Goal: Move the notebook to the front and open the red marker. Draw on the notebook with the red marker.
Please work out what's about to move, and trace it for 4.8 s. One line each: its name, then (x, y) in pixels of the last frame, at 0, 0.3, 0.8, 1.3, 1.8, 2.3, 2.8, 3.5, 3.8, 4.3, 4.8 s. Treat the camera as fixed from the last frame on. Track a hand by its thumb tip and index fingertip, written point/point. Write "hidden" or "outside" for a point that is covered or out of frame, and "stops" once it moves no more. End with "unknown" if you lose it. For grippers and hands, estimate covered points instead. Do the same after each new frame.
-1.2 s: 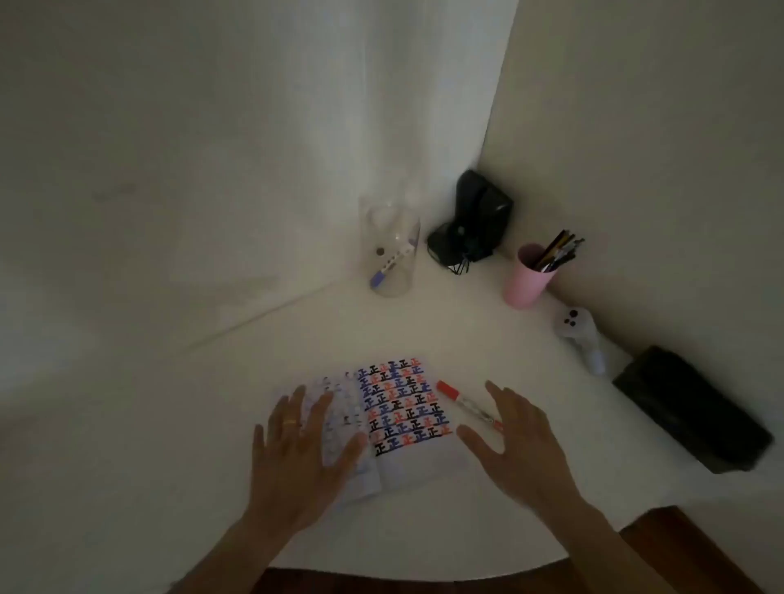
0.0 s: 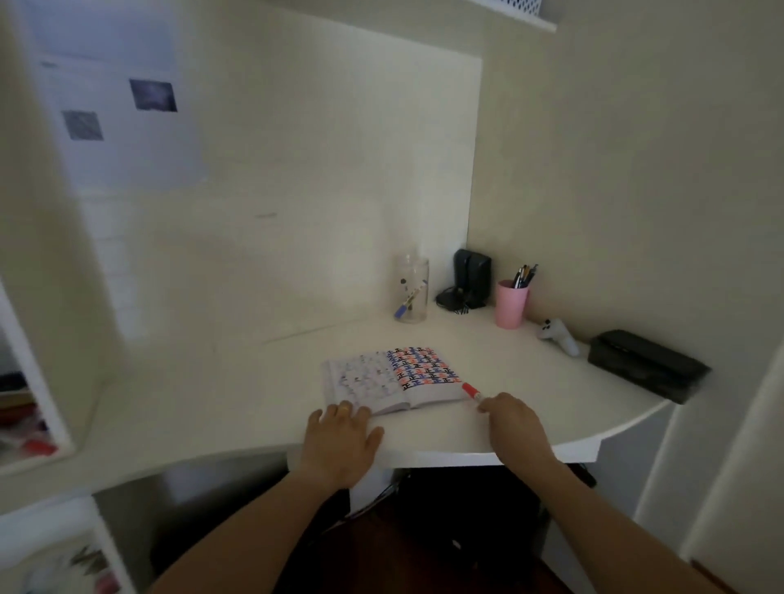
red marker with white barrel: (478, 397) (442, 355) (414, 322) (416, 324) (418, 324) (442, 311) (435, 367) stops
red marker cap: (469, 389) (427, 347) (398, 337) (401, 336) (402, 333) (395, 349) (394, 371) stops
left hand: (380, 425)/(365, 414) (382, 371)/(378, 360) (401, 340)/(399, 335) (400, 329)/(397, 353) (404, 331)/(399, 348) (399, 354)/(400, 357) (399, 375)/(404, 371) stops
right hand: (500, 420)/(481, 410) (451, 361)/(445, 347) (414, 315)/(411, 318) (409, 320)/(404, 338) (413, 317)/(407, 333) (429, 314)/(428, 315) (418, 379)/(418, 375) (421, 379)/(418, 378) (421, 381)/(417, 380) stops

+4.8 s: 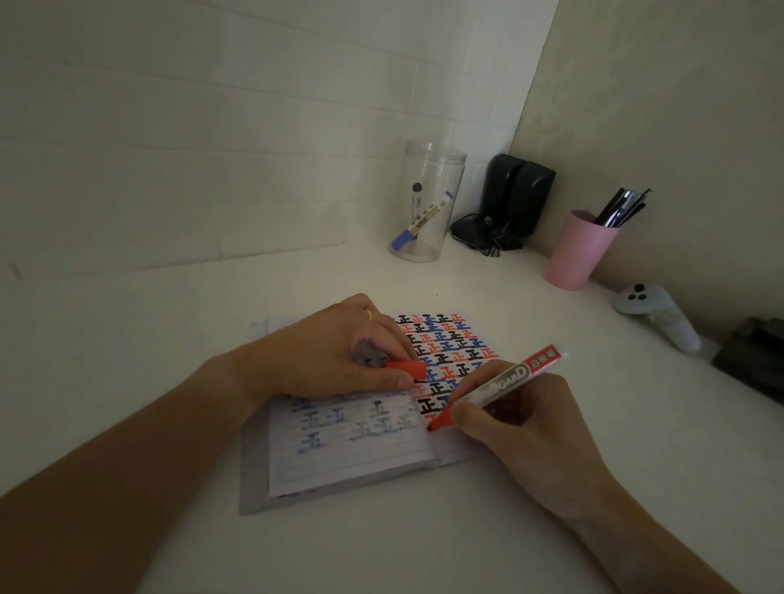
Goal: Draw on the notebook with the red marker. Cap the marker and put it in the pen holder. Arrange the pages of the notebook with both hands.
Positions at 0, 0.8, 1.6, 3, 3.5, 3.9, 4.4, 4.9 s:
red marker with white barrel: (497, 388) (532, 265) (449, 293) (421, 321) (450, 91) (424, 198) (435, 217) (435, 217)
red marker cap: (405, 370) (410, 362) (381, 304) (417, 363) (434, 124) (413, 230) (416, 244) (416, 244)
left hand: (414, 383)/(420, 367) (420, 364)/(420, 355) (392, 299)/(397, 289) (371, 277)/(338, 313) (330, 268)/(309, 290) (339, 270)/(318, 294) (358, 289)/(342, 283) (346, 441)/(323, 381)
right hand: (453, 409)/(449, 408) (484, 271)/(484, 266) (449, 288)/(440, 284) (408, 308)/(418, 259) (465, 72)/(472, 51) (447, 142)/(444, 168) (468, 198)/(473, 193) (519, 450)/(531, 413)

